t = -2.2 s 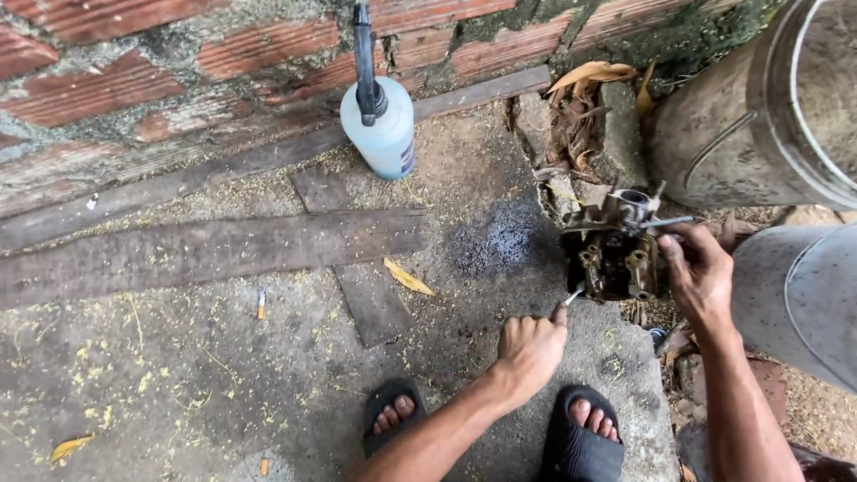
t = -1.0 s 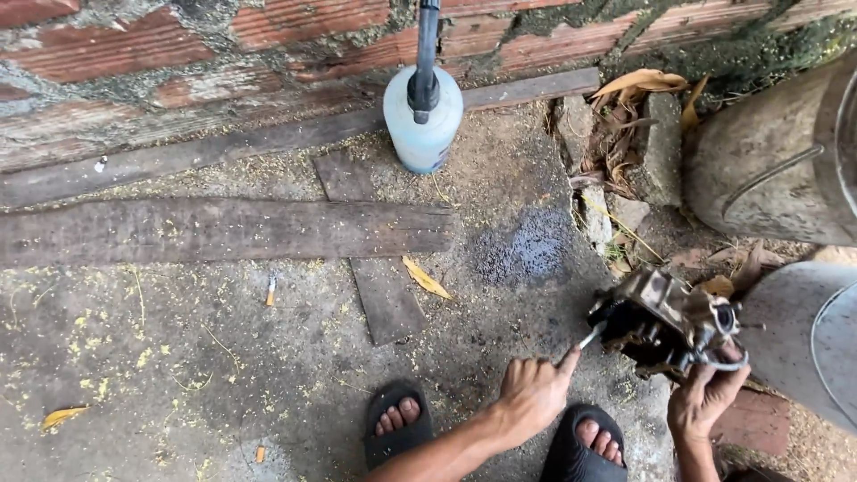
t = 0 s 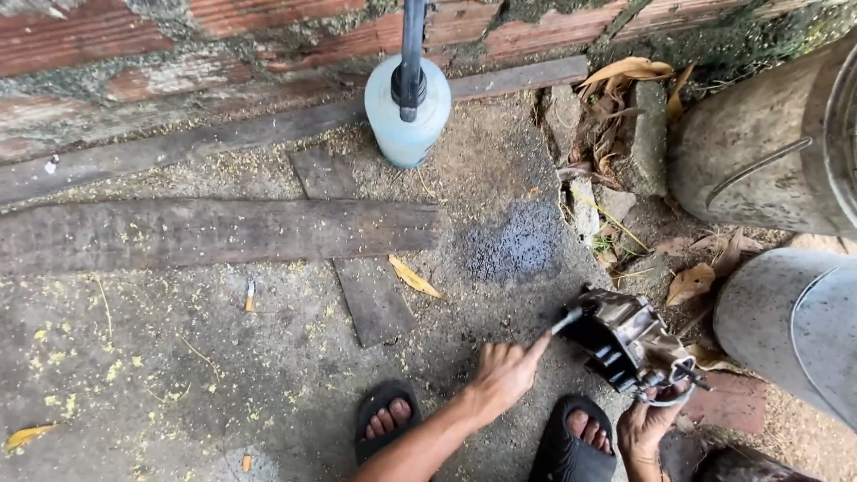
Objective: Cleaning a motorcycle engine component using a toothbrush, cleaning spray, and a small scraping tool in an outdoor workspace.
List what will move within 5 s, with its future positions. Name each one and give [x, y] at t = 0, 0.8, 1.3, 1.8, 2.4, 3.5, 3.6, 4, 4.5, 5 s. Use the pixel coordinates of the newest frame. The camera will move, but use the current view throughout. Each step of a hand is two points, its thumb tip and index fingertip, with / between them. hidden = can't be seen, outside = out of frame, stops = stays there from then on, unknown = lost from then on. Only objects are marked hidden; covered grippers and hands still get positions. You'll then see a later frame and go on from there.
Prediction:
metal engine cylinder head: [624, 340] [625, 342] [623, 339] [624, 340] [607, 334] [591, 257] [585, 242] [619, 277] [683, 317] [683, 317]
red and white toothbrush: [557, 327] [577, 322] [544, 322] [576, 317] [569, 322] [423, 295] [409, 288] [419, 291] [432, 296] [515, 332]
left hand: [525, 368]/[546, 330] [557, 332]/[578, 317] [536, 357]/[547, 324] [559, 339]/[575, 321] [550, 336]/[575, 321] [409, 339]/[408, 310] [398, 337]/[396, 304] [417, 336]/[412, 311] [428, 341]/[426, 324] [496, 371]/[477, 322]
right hand: [656, 390]/[680, 374] [650, 391]/[669, 370] [643, 393]/[661, 372] [706, 428]/[713, 442] [612, 357]/[651, 313] [602, 275]/[667, 226] [589, 262]/[648, 226] [579, 311]/[640, 267] [579, 329]/[644, 286] [503, 358]/[494, 350]

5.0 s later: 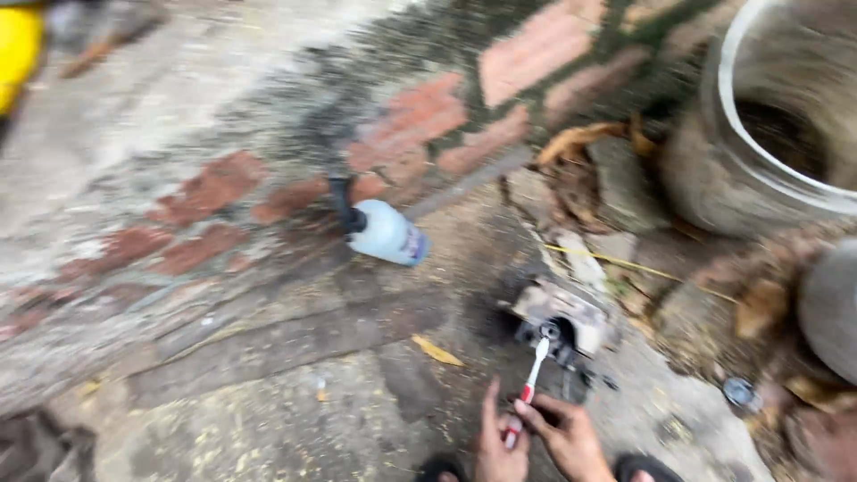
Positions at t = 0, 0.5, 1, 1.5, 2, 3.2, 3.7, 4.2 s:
red and white toothbrush: [530, 384] [542, 380] [526, 373] [541, 380] [557, 330] [536, 357] [529, 352] [532, 341]
pale blue spray bottle: [383, 232] [385, 231] [434, 386] [463, 467] [469, 428] [469, 433] [466, 417] [468, 412]
left hand: [524, 428]/[492, 380] [386, 204]/[330, 175] [472, 379]/[472, 317] [511, 424]/[503, 383] [521, 357]/[514, 328] [514, 359]/[510, 321] [512, 346]/[508, 310] [511, 342]/[510, 307]
right hand: [518, 411]/[514, 405] [550, 412]/[546, 427] [526, 398]/[512, 413] [541, 393]/[526, 404] [558, 334]/[543, 349] [541, 380]/[524, 397] [529, 373]/[515, 396] [538, 367]/[526, 388]

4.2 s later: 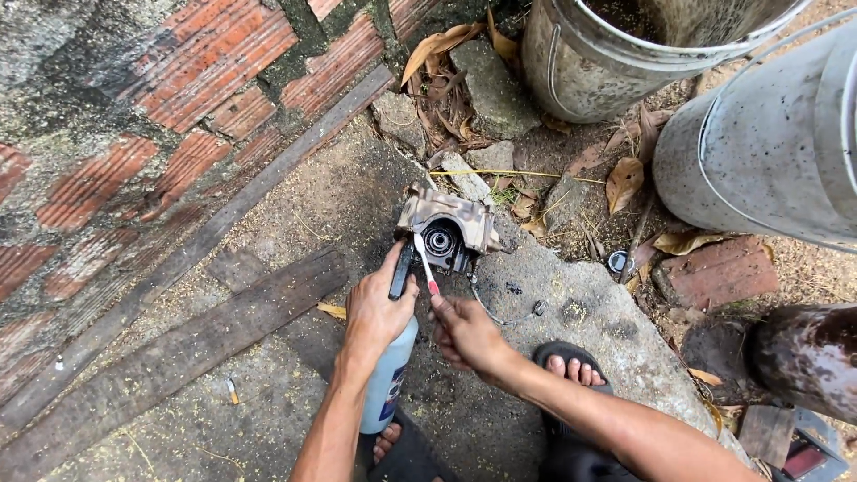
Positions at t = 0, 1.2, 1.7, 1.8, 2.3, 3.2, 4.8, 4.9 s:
red and white toothbrush: [428, 274] [423, 265] [442, 306] [453, 314] [452, 281] [445, 295] [458, 271] [457, 273]
pale blue spray bottle: [388, 361] [398, 368] [403, 369] [406, 368] [382, 374] [360, 387] [371, 311] [367, 334]
left hand: [409, 281]/[401, 246] [405, 302]/[389, 258] [419, 301]/[404, 260] [427, 296]/[409, 254] [412, 304]/[408, 264] [398, 314]/[404, 268] [389, 273]/[403, 230] [396, 275]/[396, 229]
right hand: [439, 298]/[433, 322] [434, 280]/[432, 312] [455, 319]/[454, 345] [467, 332]/[467, 355] [465, 303]/[463, 327] [468, 323]/[469, 342] [448, 283]/[454, 253] [457, 270]/[449, 294]

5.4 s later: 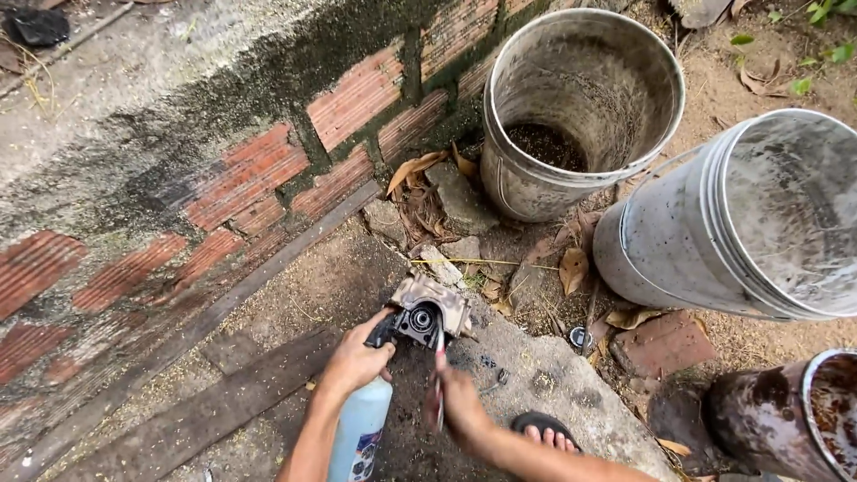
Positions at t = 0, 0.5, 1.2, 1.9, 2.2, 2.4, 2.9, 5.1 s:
red and white toothbrush: [439, 363] [440, 368] [440, 370] [448, 365] [436, 371] [444, 360] [443, 343] hidden
pale blue spray bottle: [362, 422] [361, 425] [398, 449] [354, 459] [359, 456] [362, 457] [388, 436] [274, 282]
left hand: [391, 349]/[393, 306] [393, 350]/[394, 307] [422, 389]/[421, 341] [434, 383]/[420, 334] [422, 375]/[413, 331] [420, 369]/[413, 327] [417, 369]/[412, 325] [316, 260]/[241, 233]
right hand: [443, 358]/[430, 391] [441, 372]/[430, 405] [438, 379]/[429, 410] [449, 386]/[444, 412] [445, 384]/[445, 412] [447, 372]/[446, 408] [448, 355]/[449, 382] unknown

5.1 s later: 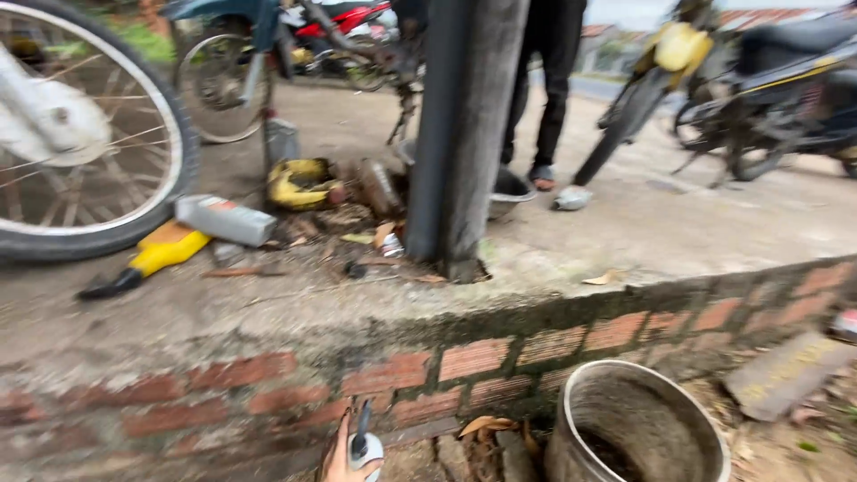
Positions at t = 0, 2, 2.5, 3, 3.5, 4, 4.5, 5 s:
pale blue spray bottle: [364, 453] hidden hidden outside stops

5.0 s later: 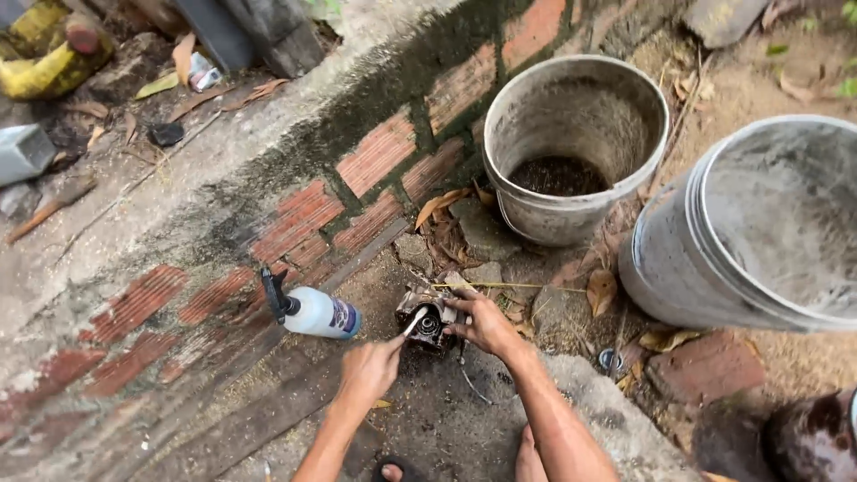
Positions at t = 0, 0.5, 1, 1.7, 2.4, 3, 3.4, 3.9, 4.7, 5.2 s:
red and white toothbrush: [410, 328] [404, 334] [403, 324] [395, 321] [391, 318] [395, 308] [387, 322] [393, 320] [396, 353] [409, 350]
left hand: [397, 355]/[406, 344] [389, 357]/[397, 342] [390, 351]/[399, 332] [385, 348]/[393, 334] [384, 341]/[387, 336] [382, 339]/[374, 330] [372, 353]/[381, 338] [375, 347]/[384, 334] [400, 393]/[398, 374] [417, 392]/[408, 368]
right hand: [443, 338]/[442, 309] [446, 336]/[446, 305] [444, 334]/[445, 303] [444, 332]/[443, 306] [450, 323]/[448, 298] [450, 320]/[451, 295] [439, 335]/[436, 308] [440, 335]/[440, 309] [437, 360]/[447, 330] [435, 359]/[448, 327]

